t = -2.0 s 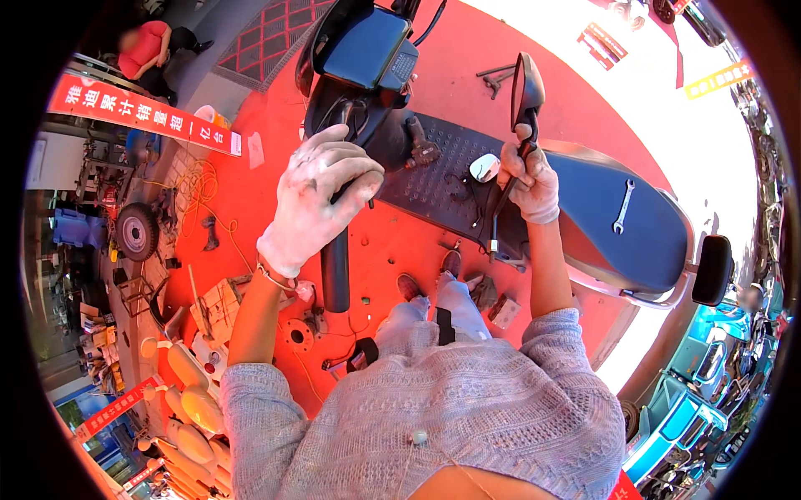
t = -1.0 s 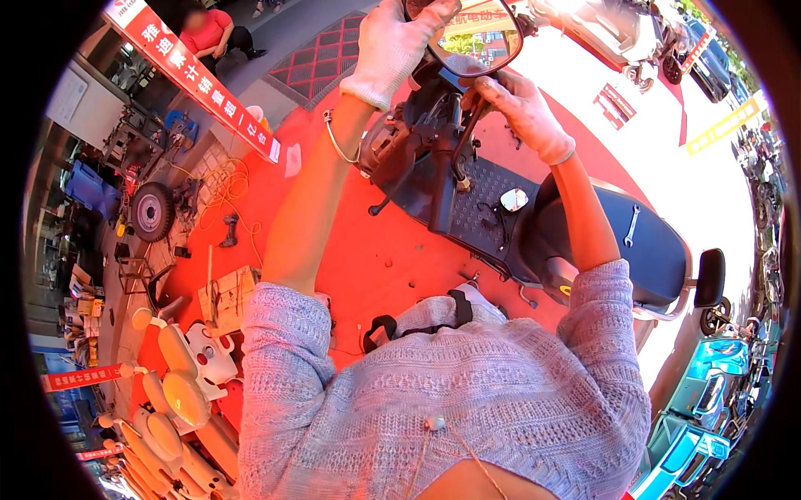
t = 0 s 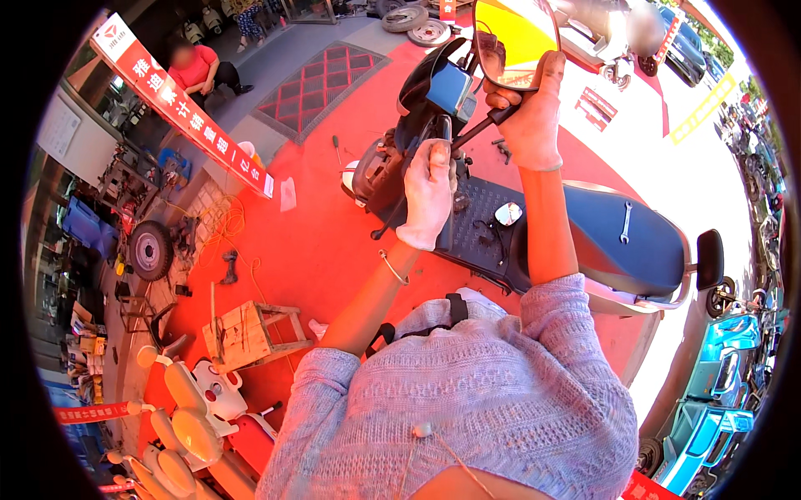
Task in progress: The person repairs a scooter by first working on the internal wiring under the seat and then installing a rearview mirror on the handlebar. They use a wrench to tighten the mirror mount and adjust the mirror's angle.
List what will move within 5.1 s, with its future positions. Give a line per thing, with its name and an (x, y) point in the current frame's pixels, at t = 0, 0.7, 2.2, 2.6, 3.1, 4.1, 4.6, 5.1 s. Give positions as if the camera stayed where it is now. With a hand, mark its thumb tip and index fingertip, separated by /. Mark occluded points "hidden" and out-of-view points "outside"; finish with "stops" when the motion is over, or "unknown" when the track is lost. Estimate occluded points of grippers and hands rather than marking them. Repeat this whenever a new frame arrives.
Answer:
black rearview mirror with stem: (513, 56) (565, 65) outside outside outside (507, 2) outside outside
left hand: (443, 143)/(454, 151) (470, 170)/(487, 175) (492, 16)/(490, 15) (492, 16)/(491, 16) (489, 14)/(492, 17) (496, 23)/(490, 25) (501, 26)/(493, 30) (494, 26)/(488, 31)
right hand: (564, 57)/(509, 51) (599, 74)/(567, 73) outside/(518, 2) outside outside outside outside outside

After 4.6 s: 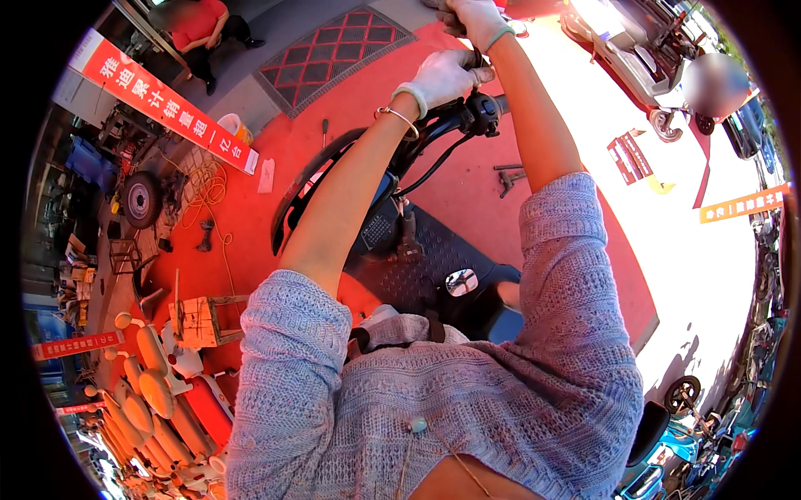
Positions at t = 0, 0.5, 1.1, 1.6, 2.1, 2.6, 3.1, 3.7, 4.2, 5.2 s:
black rearview mirror with stem: (461, 12) (445, 2) outside outside outside (441, 8) (544, 20) (533, 25) (492, 58) (465, 14)
left hand: (490, 72)/(482, 72) (481, 67)/(474, 70) (478, 74)/(469, 74) (462, 79)/(451, 85) (451, 83)/(440, 94) (454, 83)/(443, 93) stops
right hand: outside (429, 4)/(432, 12) outside/(458, 5) (402, 3)/(405, 14) (402, 32)/(408, 29) (450, 50)/(446, 39) (519, 53)/(499, 49) (514, 60)/(500, 51) (518, 17)/(504, 18) (467, 54)/(474, 43)

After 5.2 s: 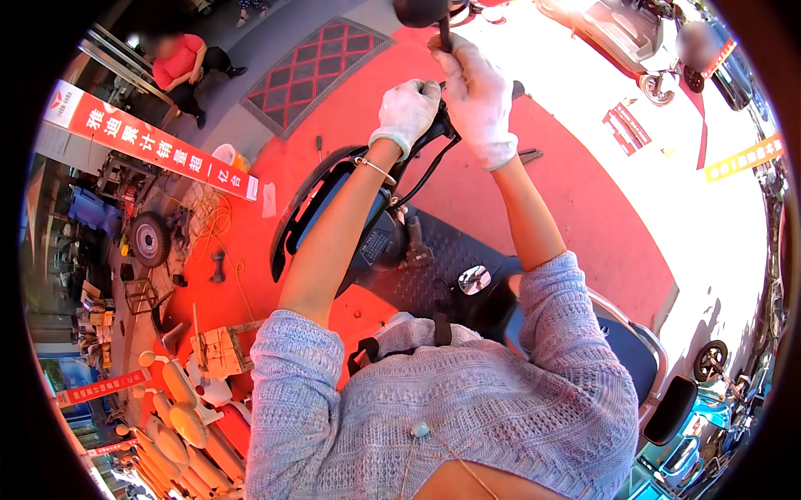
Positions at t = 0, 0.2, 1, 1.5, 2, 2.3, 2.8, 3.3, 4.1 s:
black rearview mirror with stem: (428, 15) (366, 14) (469, 41) hidden hidden hidden hidden hidden hidden
black rearview mirror with stem: (473, 282) (473, 282) (473, 282) (473, 282) (473, 282) (470, 275) (453, 286) (253, 340) (214, 279)
black scooter handlebar with display: (373, 219) (367, 221) (359, 225) (337, 226) (335, 237) (333, 245) (330, 262) stops
left hand: (435, 83)/(426, 93) (434, 82)/(423, 95) (431, 78)/(419, 90) (421, 67)/(413, 79) unknown
right hand: (438, 56)/(442, 43) (367, 37)/(378, 38) (494, 15)/(486, 22) (434, 298)/(433, 300) (460, 315)/(464, 315) (454, 301)/(455, 305) (433, 337)/(433, 336) (215, 405)/(228, 407) (190, 262)/(196, 271)

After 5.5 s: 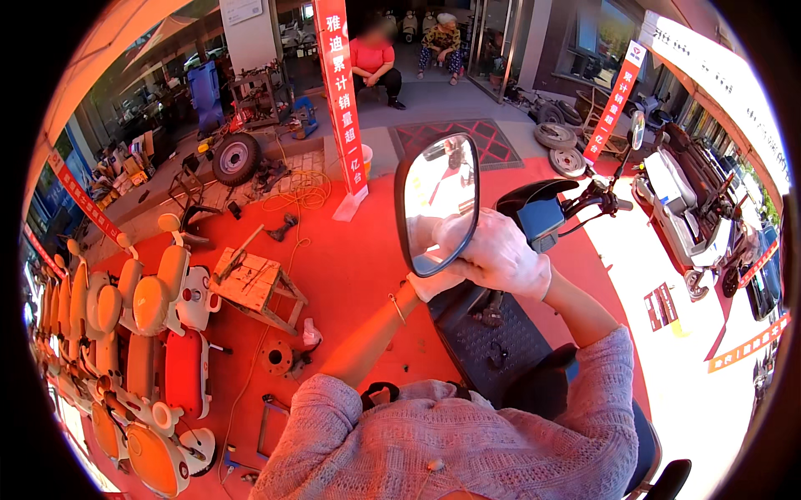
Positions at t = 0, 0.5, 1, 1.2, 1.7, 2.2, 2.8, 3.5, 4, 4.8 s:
black rearview mirror with stem: (438, 210) (434, 130) (438, 206) (354, 184) (503, 189) (510, 132) (466, 182) (387, 213) (469, 114) (456, 110)
black scooter handlebar with display: (538, 219) (538, 219) (538, 219) (538, 219) (538, 219) (538, 219) (538, 219) (552, 222) (580, 219) (566, 208)
left hand: (481, 252)/(479, 243) (483, 244)/(484, 249) (470, 248)/(462, 240) (474, 243)/(476, 244) (474, 248)/(466, 237) (483, 234)/(478, 242) (484, 237)/(480, 238) (467, 313)/(453, 288) (445, 231)/(440, 206) (463, 184)/(461, 183)
right hand: (452, 262)/(453, 247) (451, 166)/(444, 182) (488, 263)/(479, 247) (410, 239)/(410, 235) (505, 248)/(500, 239) (513, 185)/(495, 184) (475, 163)/(465, 171) (426, 276)/(413, 267) (455, 109)/(448, 114) (485, 162)/(472, 156)

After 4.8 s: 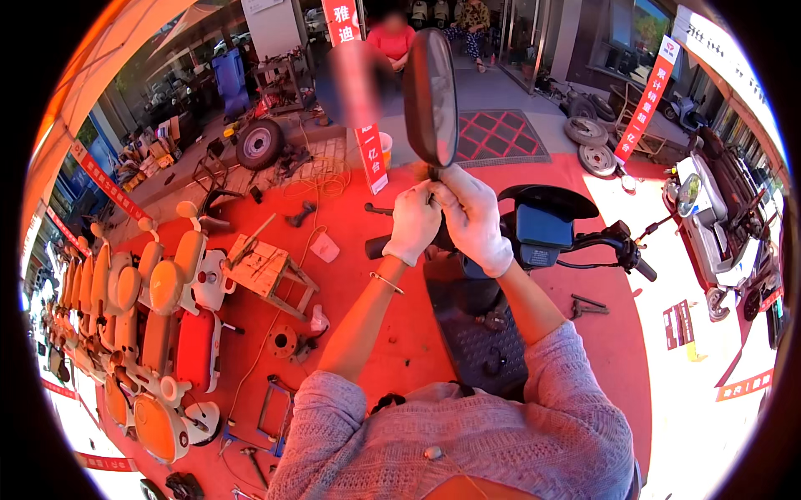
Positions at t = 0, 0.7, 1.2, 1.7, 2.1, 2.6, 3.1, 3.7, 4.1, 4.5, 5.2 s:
black rearview mirror with stem: (432, 110) (409, 117) (526, 112) (401, 132) (366, 119) (407, 122) (462, 132) (453, 98) (454, 93) (530, 112) (401, 129)
right hand: (444, 176)/(432, 168) (412, 97)/(403, 104) (538, 135)/(518, 127) (407, 163)/(395, 173) (378, 135)/(376, 150) (421, 61)/(404, 67) (511, 187)/(478, 135) (420, 53)/(437, 47) (472, 46)/(446, 56) (582, 131)/(563, 110) (356, 154)/(362, 144)

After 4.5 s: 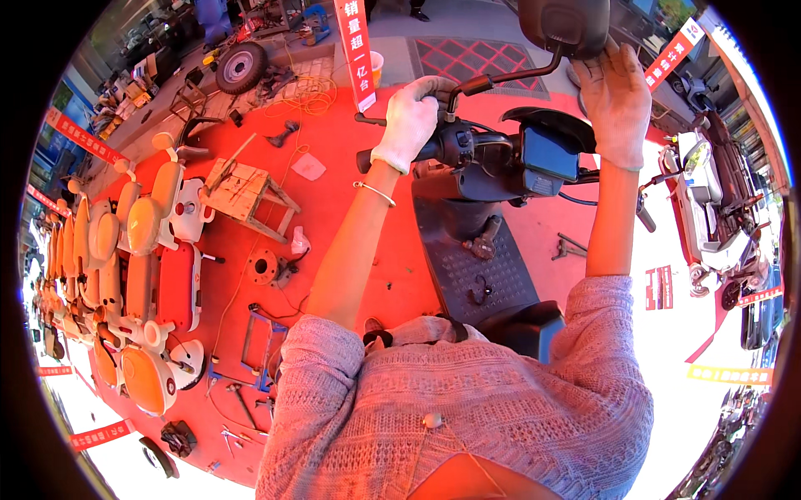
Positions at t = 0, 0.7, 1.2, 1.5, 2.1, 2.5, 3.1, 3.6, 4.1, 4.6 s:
black rearview mirror with stem: (561, 30) (409, 29) (401, 6) (460, 16) (378, 4) outside (357, 15) (355, 8) (340, 18) (345, 0)
left hand: (436, 103)/(460, 91) (441, 98)/(439, 86) (466, 96)/(457, 97) (466, 96)/(462, 95) (450, 101)/(450, 92) (441, 96)/(443, 84) (344, 0)/outside (354, 20)/(350, 11) (348, 26)/(342, 20) (352, 16)/(332, 12)
right hand: (615, 63)/(597, 38) (355, 51)/(363, 42) outside/(405, 2) outside (365, 81)/(360, 45) (485, 71)/(478, 62) (470, 107)/(457, 97) (461, 117)/(449, 103) (456, 115)/(441, 101) (437, 119)/(440, 106)

